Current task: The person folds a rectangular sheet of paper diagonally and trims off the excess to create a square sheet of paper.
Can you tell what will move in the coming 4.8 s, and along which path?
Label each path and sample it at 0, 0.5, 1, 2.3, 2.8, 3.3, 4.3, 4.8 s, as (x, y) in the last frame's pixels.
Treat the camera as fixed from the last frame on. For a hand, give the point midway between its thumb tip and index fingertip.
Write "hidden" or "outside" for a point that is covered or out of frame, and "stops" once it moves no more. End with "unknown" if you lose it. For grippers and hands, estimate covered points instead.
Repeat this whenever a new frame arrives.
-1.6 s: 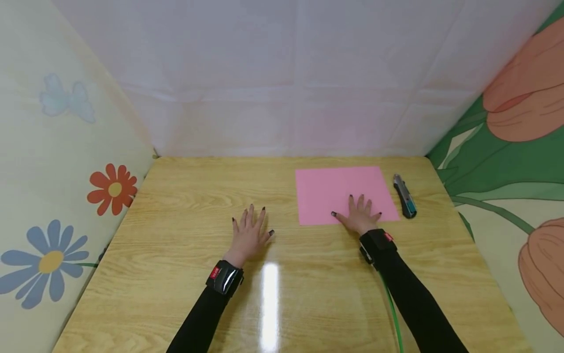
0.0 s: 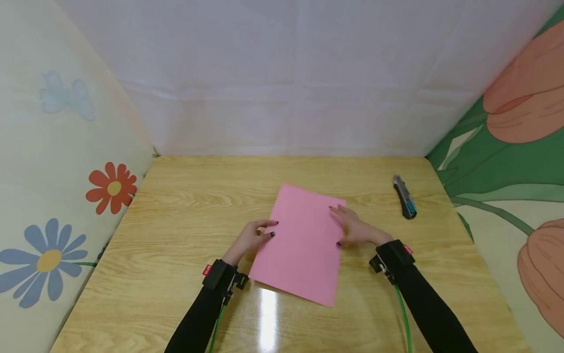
left hand: (267, 229) (268, 236) (272, 238) (278, 236) (267, 235) (270, 238) (270, 242) unknown
right hand: (327, 226) (326, 205) (321, 201) (284, 212) (273, 237) (271, 248) stops

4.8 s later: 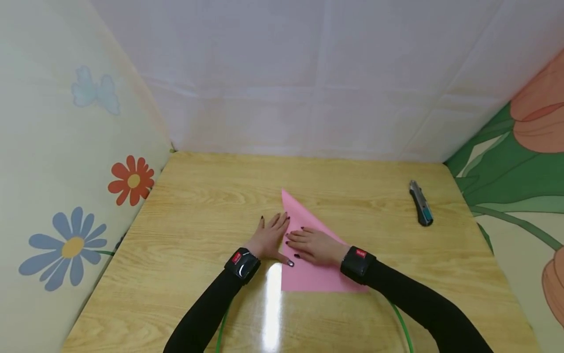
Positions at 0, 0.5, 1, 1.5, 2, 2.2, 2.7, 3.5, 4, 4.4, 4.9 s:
right hand: (284, 251) (296, 223) (283, 209) (285, 209) (283, 205) (282, 204) (282, 203) (285, 207) (291, 211) (295, 216) (300, 221)

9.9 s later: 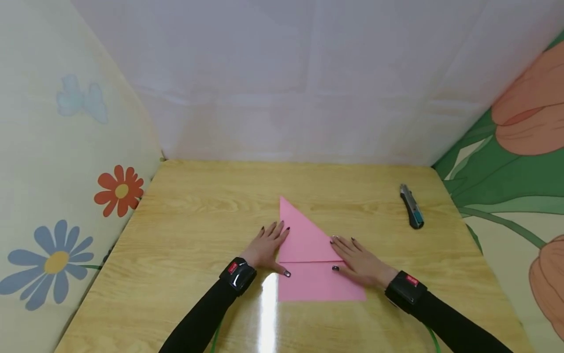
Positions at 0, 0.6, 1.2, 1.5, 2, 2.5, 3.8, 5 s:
pink sheet of paper: (311, 256) (311, 256) (312, 257) (311, 257) (311, 257) (311, 256) (318, 243) (318, 228)
right hand: (326, 257) (332, 262) (340, 265) (343, 269) (346, 269) (338, 265) (335, 210) (336, 219)

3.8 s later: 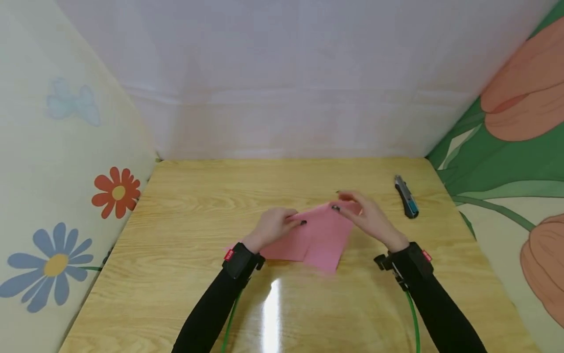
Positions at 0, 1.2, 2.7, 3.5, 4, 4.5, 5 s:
pink sheet of paper: (315, 236) (315, 222) (318, 250) (312, 229) (313, 226) (313, 229) (314, 231)
left hand: (289, 225) (266, 209) (275, 219) (289, 220) (298, 213) stops
right hand: (330, 203) (332, 212) (328, 226) (321, 203) (320, 208) (318, 211) (318, 214)

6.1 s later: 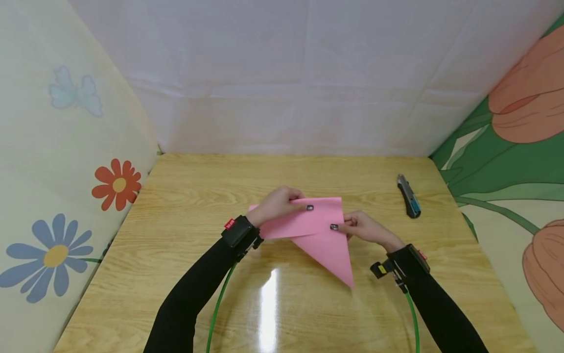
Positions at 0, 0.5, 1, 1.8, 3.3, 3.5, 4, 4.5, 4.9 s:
pink sheet of paper: (316, 227) (318, 236) (317, 234) (317, 233) (317, 229) (317, 229) (319, 232) (321, 235) (323, 237)
left hand: (301, 209) (304, 216) (306, 214) (307, 209) (301, 206) (301, 205) (297, 210) (294, 216) (291, 216)
right hand: (327, 229) (323, 212) (323, 212) (322, 207) (328, 217) (327, 219) (330, 220) (334, 223) (337, 223)

